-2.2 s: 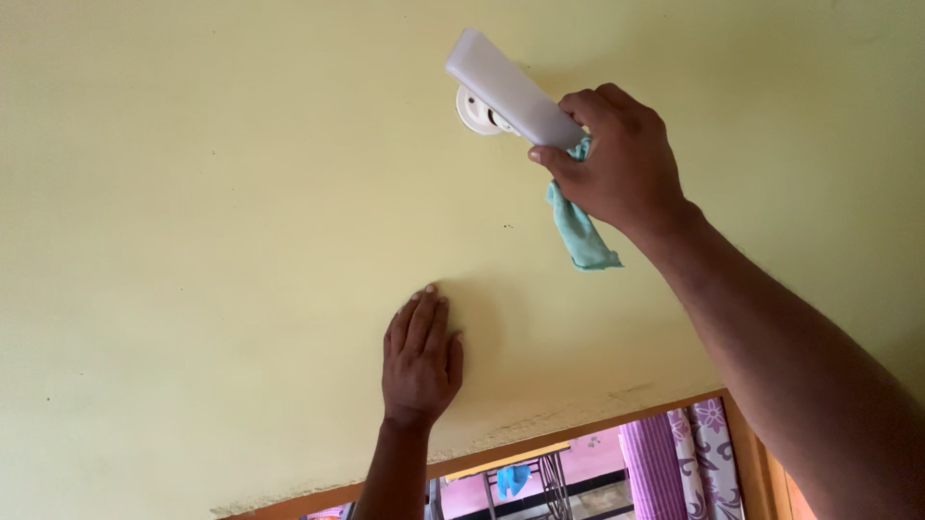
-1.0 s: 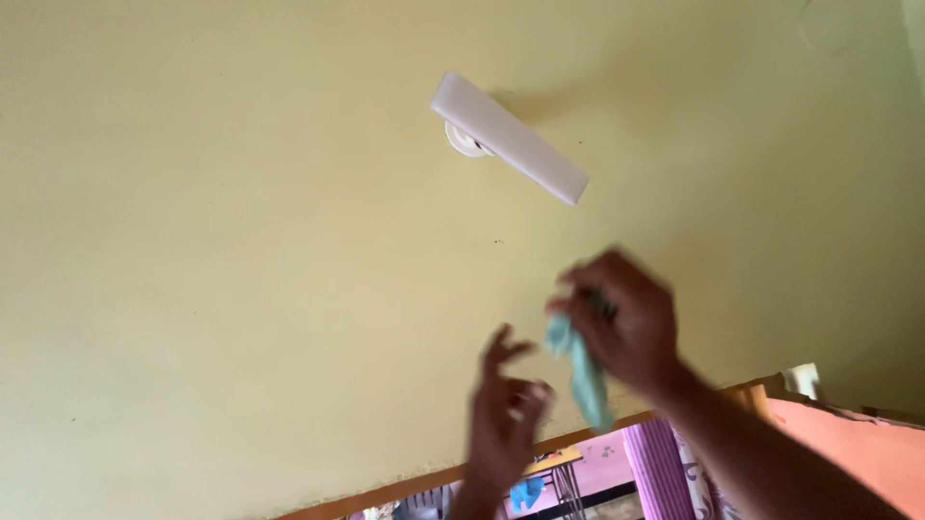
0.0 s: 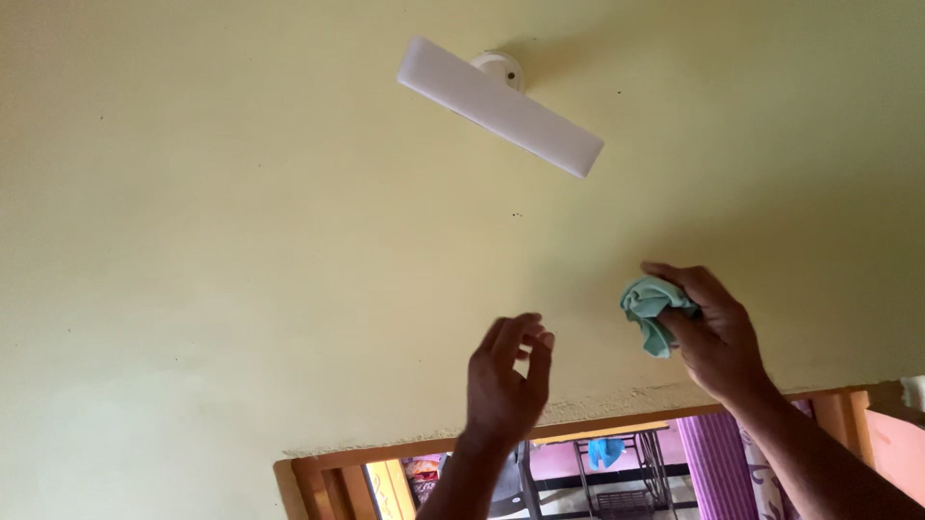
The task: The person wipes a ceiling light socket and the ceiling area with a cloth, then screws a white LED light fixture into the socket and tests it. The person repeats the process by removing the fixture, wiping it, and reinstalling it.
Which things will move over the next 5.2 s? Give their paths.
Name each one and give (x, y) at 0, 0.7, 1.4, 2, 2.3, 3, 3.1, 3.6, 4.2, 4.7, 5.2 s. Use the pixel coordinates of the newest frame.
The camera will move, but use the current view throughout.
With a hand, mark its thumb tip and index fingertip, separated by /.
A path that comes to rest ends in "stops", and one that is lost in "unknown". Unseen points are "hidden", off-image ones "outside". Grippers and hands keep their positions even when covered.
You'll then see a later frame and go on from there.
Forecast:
white LED light fixture: (499, 107) (499, 107) (499, 107) (483, 89) (482, 90) (488, 96) (491, 93) (495, 98) (490, 98) (485, 102) (485, 108)
mint green cloth: (653, 311) (526, 123) (430, 326) (448, 340) (451, 342) (450, 343) (452, 342) (446, 343) (453, 345) (454, 345) (446, 345)
left hand: (541, 337)/(537, 323) (443, 321)/(436, 295) (429, 333)/(425, 293) (454, 327)/(440, 308) (457, 333)/(438, 310) (459, 337)/(437, 313) (459, 337)/(439, 313) (454, 333)/(435, 310) (450, 327)/(439, 308) (445, 326)/(438, 309) (433, 321)/(438, 312)
right hand: (657, 312)/(649, 278) (537, 134)/(543, 108) (449, 344)/(427, 326) (487, 150)/(495, 101) (484, 146)/(492, 102) (499, 161)/(485, 80) (501, 162)/(485, 76) (498, 161)/(498, 81) (499, 167)/(490, 67) (501, 174)/(507, 63) (513, 190)/(526, 78)

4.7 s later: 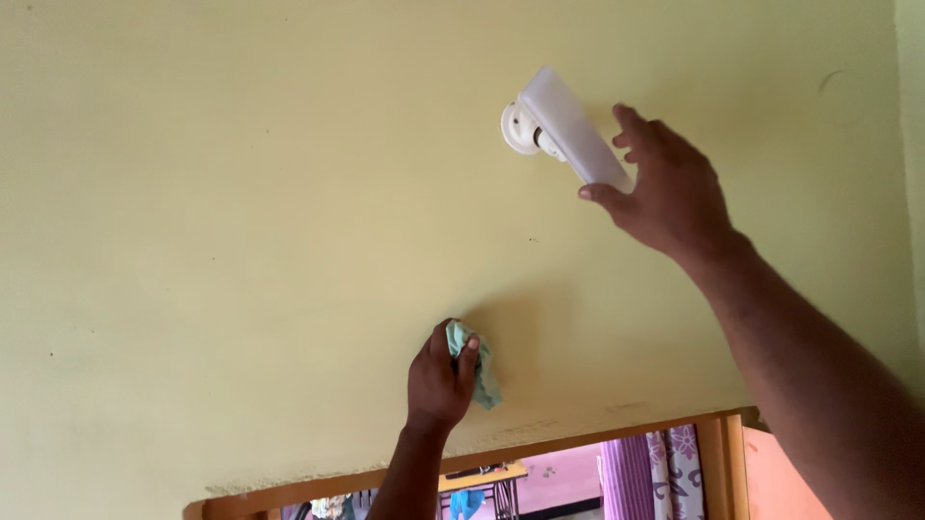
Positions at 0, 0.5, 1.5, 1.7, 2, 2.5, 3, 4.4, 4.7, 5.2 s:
mint green cloth: (474, 360) (471, 359) (481, 329) (478, 332) (480, 335) (480, 337) (481, 347) (485, 335) (501, 326) (581, 338)
left hand: (471, 339)/(456, 322) (465, 332)/(460, 324) (478, 324)/(469, 303) (473, 326)/(467, 303) (461, 333)/(469, 298) (485, 348)/(474, 309) (470, 345)/(475, 314) (478, 327)/(471, 319) (498, 319)/(490, 298) (578, 323)/(573, 309)
right hand: (584, 197)/(622, 108) (595, 213)/(635, 124) (589, 216)/(626, 128) (587, 215)/(623, 127) (588, 215)/(626, 128) (592, 222)/(639, 126) (590, 225)/(636, 127) (592, 220)/(631, 135) (621, 209)/(664, 143) (598, 334)/(580, 300)

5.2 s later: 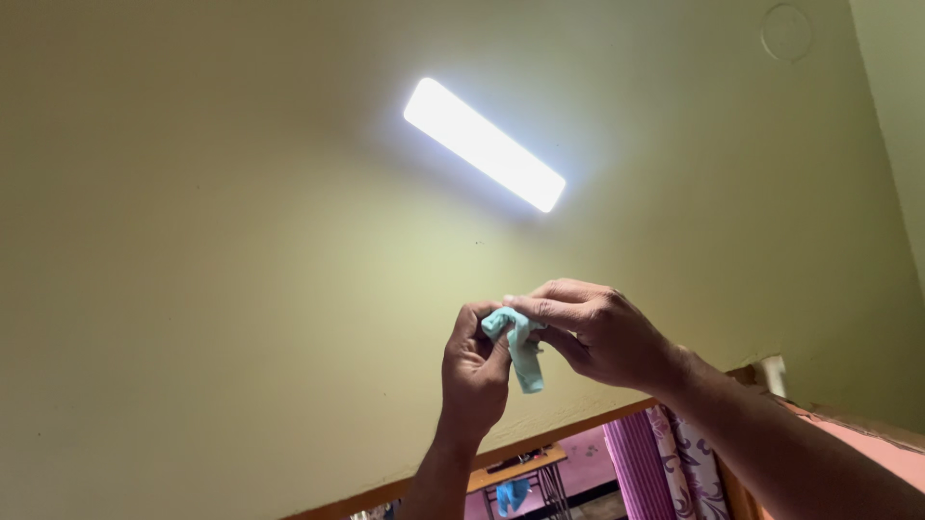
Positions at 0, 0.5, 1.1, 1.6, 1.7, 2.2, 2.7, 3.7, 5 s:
mint green cloth: (517, 341) (462, 275) (451, 259) (451, 220) (452, 208) (467, 186) (453, 221) (462, 229) (608, 198)
left hand: (515, 325)/(509, 312) (457, 269)/(434, 259) (447, 256)/(423, 244) (447, 215)/(427, 199) (446, 199)/(429, 183) (458, 178)/(453, 158) (447, 220)/(427, 208) (452, 232)/(434, 224) (477, 335)/(479, 324)
right hand: (532, 334)/(508, 304) (514, 226)/(538, 139) (505, 211)/(521, 132) (512, 218)/(532, 135) (513, 219)/(532, 133) (513, 216)/(530, 131) (518, 228)/(538, 141) (578, 211)/(612, 151) (611, 207)/(589, 179)

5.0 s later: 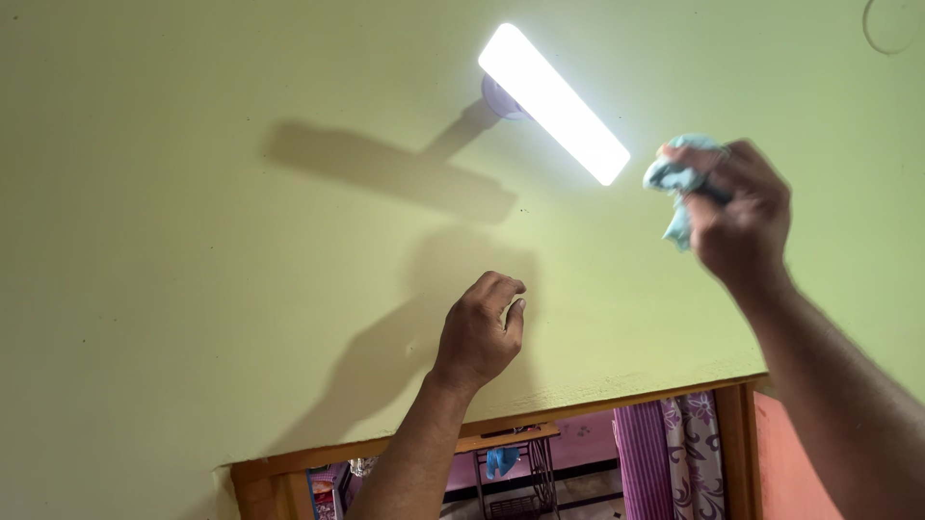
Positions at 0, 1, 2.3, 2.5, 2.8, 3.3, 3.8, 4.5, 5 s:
white LED light fixture: (555, 103) (555, 103) (548, 98) (545, 97) (546, 96) (545, 87) (542, 88) (546, 102) (542, 104)
mint green cloth: (684, 176) (540, 139) (469, 300) stops
left hand: (517, 303)/(520, 292) (493, 288)/(485, 274) (472, 270)/(454, 268) (468, 267)/(452, 270) (463, 266)/(449, 271) stops
right hand: (684, 187)/(668, 154) (526, 115)/(509, 90) (557, 178)/(598, 88) (553, 168)/(586, 98) (558, 163)/(585, 100) (555, 154)/(585, 93) (553, 155)/(581, 89) (571, 151)/(580, 93) (564, 148)/(574, 96)

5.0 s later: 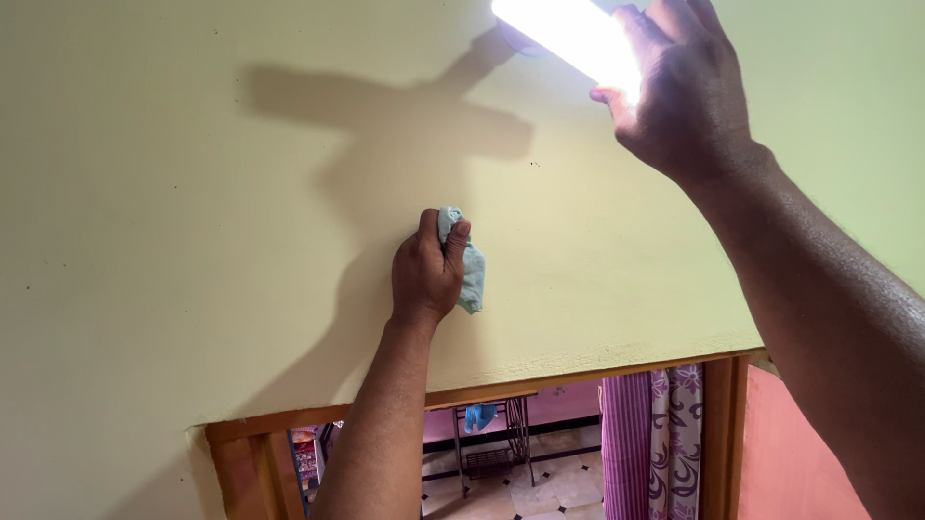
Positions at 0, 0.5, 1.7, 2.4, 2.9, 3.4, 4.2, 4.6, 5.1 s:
white LED light fixture: (575, 33) (565, 41) (563, 46) (567, 32) (570, 36) (669, 114) (635, 514) outside (651, 503)
mint green cloth: (465, 261) (461, 263) (467, 261) (467, 262) (466, 261) (463, 273) outside outside (579, 510)
left hand: (463, 221)/(450, 232) (459, 221)/(448, 232) (462, 219)/(452, 229) (463, 220)/(454, 232) (457, 221)/(453, 234) (455, 234)/(455, 229) outside/(547, 488) outside outside/(523, 449)
right hand: (597, 90)/(620, 23) (573, 90)/(600, 23) (595, 55)/(608, 31) (600, 47)/(611, 21) (598, 56)/(609, 29) (631, 177)/(662, 132) outside/(598, 508) outside outside/(610, 485)

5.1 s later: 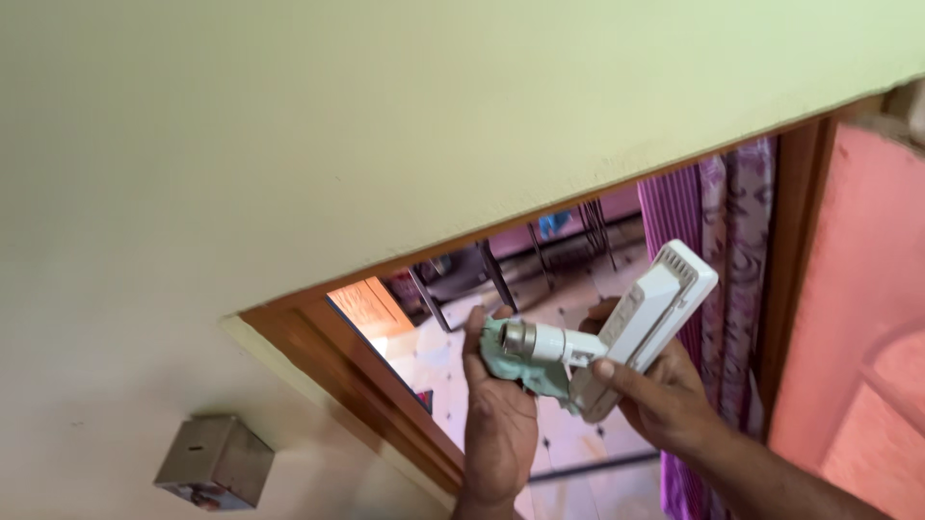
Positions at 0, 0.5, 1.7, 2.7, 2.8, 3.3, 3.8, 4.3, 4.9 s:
white LED light fixture: (636, 332) (556, 174) (441, 359) (544, 384) (553, 388) (507, 393) (501, 423) (495, 385) (455, 364)
mint green cloth: (523, 367) (439, 254) (435, 217) (530, 293) (539, 295) (584, 237) (524, 303) (545, 296) (459, 343)
left hand: (482, 395)/(478, 307) (402, 269)/(366, 171) (404, 246)/(414, 181) (451, 354)/(497, 322) (464, 354)/(511, 321) (481, 342)/(507, 323) (496, 349)/(527, 313) (457, 389)/(461, 331) (467, 378)/(450, 341)
right hand: (600, 370)/(594, 318) (518, 224)/(530, 133) (449, 314)/(443, 291) (548, 301)/(533, 221) (553, 272)/(545, 233) (566, 277)/(540, 225) (478, 351)/(463, 319) (502, 297)/(497, 283) (486, 360)/(464, 334)

